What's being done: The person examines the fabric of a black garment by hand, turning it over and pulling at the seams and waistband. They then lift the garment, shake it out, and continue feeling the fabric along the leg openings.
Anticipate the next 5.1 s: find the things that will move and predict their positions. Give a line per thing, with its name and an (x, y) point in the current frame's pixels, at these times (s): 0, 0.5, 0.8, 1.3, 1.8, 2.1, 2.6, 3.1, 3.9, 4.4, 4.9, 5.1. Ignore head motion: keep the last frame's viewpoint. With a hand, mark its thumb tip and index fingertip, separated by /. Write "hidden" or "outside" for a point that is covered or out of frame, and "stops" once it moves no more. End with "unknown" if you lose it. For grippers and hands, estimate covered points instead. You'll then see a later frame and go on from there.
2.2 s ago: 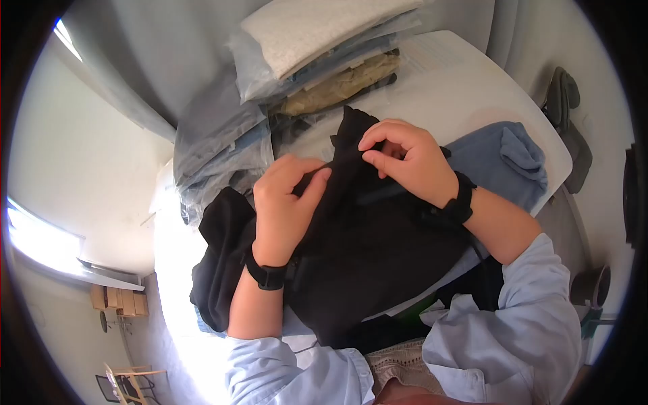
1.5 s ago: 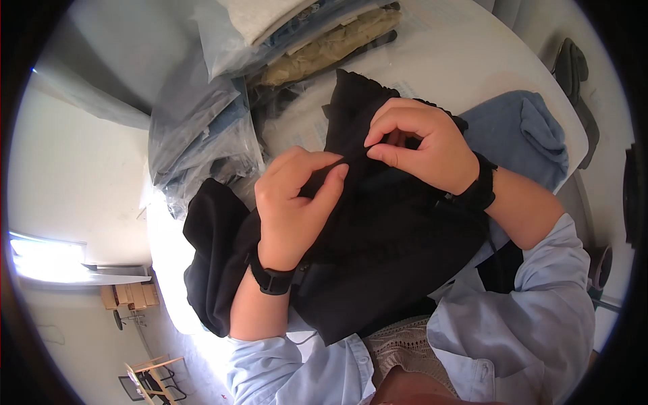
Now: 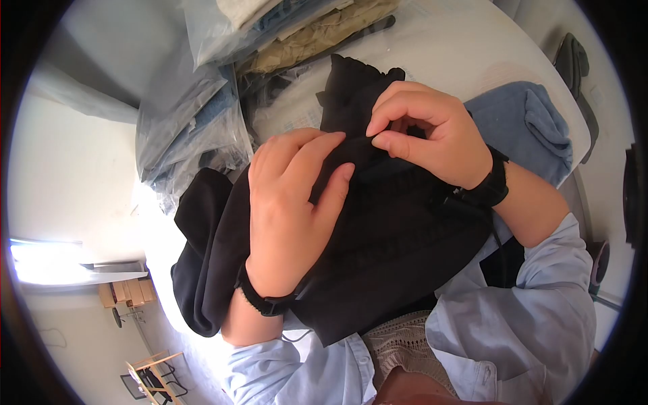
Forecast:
black garment: (364, 228) (365, 228) (362, 218) (340, 186) (330, 226) (385, 225) (345, 210) (342, 207) (341, 217) (339, 211) (336, 216) (339, 217)
left hand: (342, 168)/(338, 143) (344, 164)/(328, 163) (328, 163)/(312, 152) (199, 132)/(188, 114) (199, 222)/(156, 189) (370, 182)/(332, 121) (286, 132)/(282, 121) (299, 131)/(292, 120) (297, 129)/(291, 119) (301, 129)/(292, 115) (300, 134)/(292, 125) (303, 135)/(295, 125)
right hand: (382, 144)/(377, 134) (380, 154)/(376, 140) (393, 115)/(391, 100) (453, 0)/outside (374, 67)/(371, 57) (373, 84)/(370, 73) (368, 95)/(369, 88) (369, 92)/(367, 83) (366, 94)/(364, 84) (364, 95)/(361, 85) (365, 105)/(359, 94) (364, 102)/(361, 93)

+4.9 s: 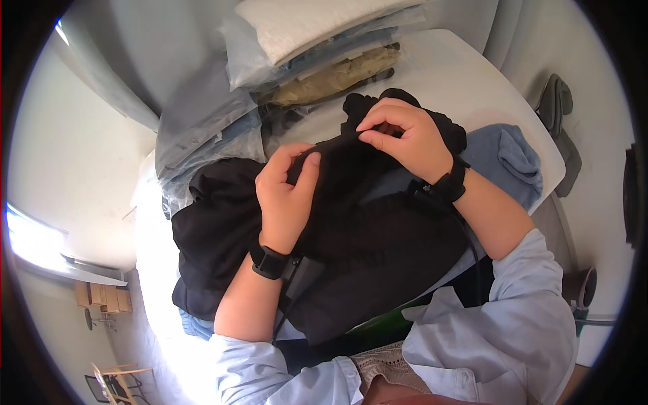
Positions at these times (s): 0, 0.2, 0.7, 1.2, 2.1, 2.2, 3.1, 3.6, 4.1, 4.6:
black garment: (339, 223) (340, 225) (338, 227) (336, 224) (349, 236) (352, 232) (342, 216) (320, 217) (342, 229) (345, 231)
left hand: (317, 154)/(312, 147) (319, 156)/(313, 148) (318, 153)/(313, 145) (318, 155)/(314, 149) (329, 177)/(335, 161) (329, 170)/(331, 161) (306, 177)/(301, 155) (209, 172)/(208, 129) (336, 176)/(337, 167) (337, 175)/(335, 167)
right hand: (368, 138)/(365, 129) (367, 135)/(366, 128) (365, 135)/(365, 129) (367, 139)/(366, 131) (366, 165)/(369, 156) (366, 164)/(368, 154) (413, 85)/(413, 82) (376, 134)/(379, 127) (382, 151)/(382, 145) (364, 161)/(360, 148)

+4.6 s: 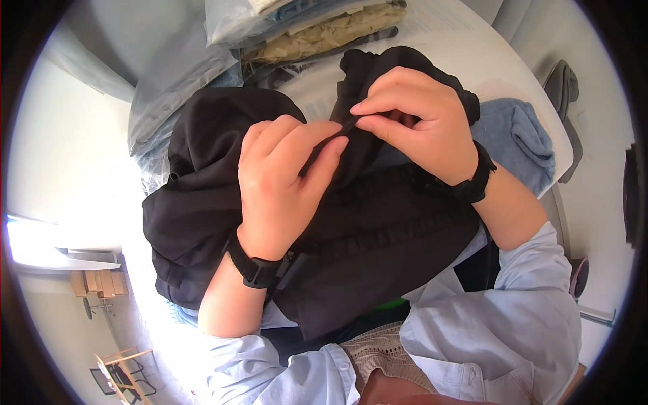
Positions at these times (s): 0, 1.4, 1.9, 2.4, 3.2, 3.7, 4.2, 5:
black garment: (344, 213) (339, 211) (342, 210) (343, 211) (344, 211) (345, 211) (335, 205) (334, 204)
left hand: (334, 142)/(332, 132) (336, 144)/(332, 136) (326, 140)/(322, 133) (338, 144)/(334, 123) (334, 142)/(330, 130) (336, 144)/(333, 136) (313, 140)/(302, 120) (285, 134)/(298, 90)
right hand: (369, 125)/(365, 109) (366, 123)/(367, 115) (369, 114)/(369, 100) (363, 134)/(367, 118) (373, 123)/(368, 115) (367, 126)/(370, 118) (407, 81)/(405, 76) (382, 122)/(378, 111)

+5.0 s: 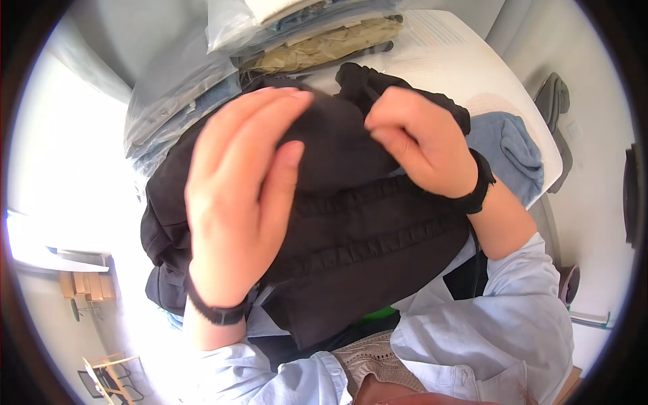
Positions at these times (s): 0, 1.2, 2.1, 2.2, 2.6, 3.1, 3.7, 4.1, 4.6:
black garment: (329, 213) (344, 225) (335, 226) (335, 227) (336, 222) (337, 223) (336, 223) (330, 219) (333, 219)
left hand: (284, 144)/(299, 102) (332, 169)/(333, 149) (327, 157)/(327, 147) (329, 158)/(328, 148) (324, 157)/(321, 148) (331, 160)/(328, 150) (332, 159)/(330, 149) (299, 153)/(303, 134) (299, 154)/(302, 133)
right hand: (377, 135)/(373, 125) (374, 156)/(370, 147) (361, 152)/(360, 140) (366, 145)/(367, 136) (370, 148)/(369, 127) (368, 140)/(367, 127) (359, 150)/(360, 139) (395, 109)/(393, 103) (371, 132)/(366, 111)

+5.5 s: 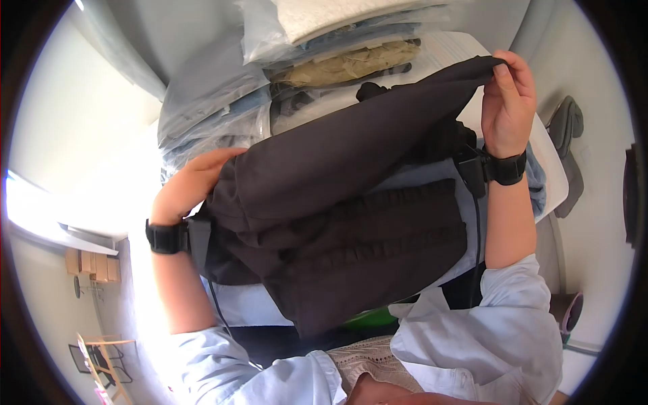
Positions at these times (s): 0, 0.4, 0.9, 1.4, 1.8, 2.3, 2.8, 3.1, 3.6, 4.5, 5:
black garment: (329, 197) (304, 192) (300, 216) (331, 213) (336, 222) (332, 226) (329, 229) (329, 231) (324, 233) (330, 225) (328, 229)
left hand: (237, 166)/(245, 156) (180, 149)/(176, 134) (159, 221)/(157, 188) (322, 174)/(323, 165) (320, 184)/(317, 168) (319, 184)/(319, 177) (321, 183)/(321, 177) (323, 183)/(321, 176) stops
right hand: (499, 65)/(499, 49) (490, 61)/(490, 49) (357, 141)/(355, 132) (364, 163)/(362, 152) (355, 177)/(355, 167) (353, 171)/(348, 156) (344, 187)/(341, 169) (346, 182)/(344, 172) (345, 175)/(342, 170) (347, 176)/(344, 171) (348, 181)/(344, 175)

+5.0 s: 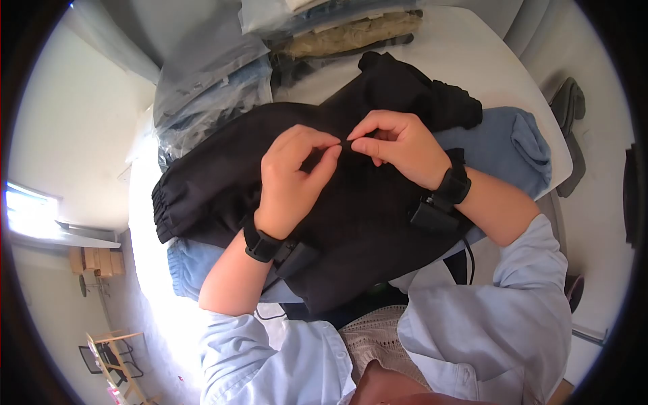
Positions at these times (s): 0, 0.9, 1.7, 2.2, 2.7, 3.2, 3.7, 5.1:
black garment: (339, 197) (346, 201) (343, 191) (327, 196) (325, 184) (332, 190) stops
left hand: (336, 148)/(334, 141) (336, 156)/(336, 148) (321, 146)/(321, 138) (304, 136)/(300, 130) (296, 129)/(292, 125) (312, 146)/(310, 130) (318, 149)/(317, 139) (315, 142)/(317, 130)
right hand: (359, 147)/(354, 141) (367, 150)/(365, 138) (382, 125)/(384, 119) (360, 131)/(344, 93) (354, 130)/(346, 102) (353, 123)/(351, 114) (358, 132)/(353, 124) (355, 124)/(352, 118)

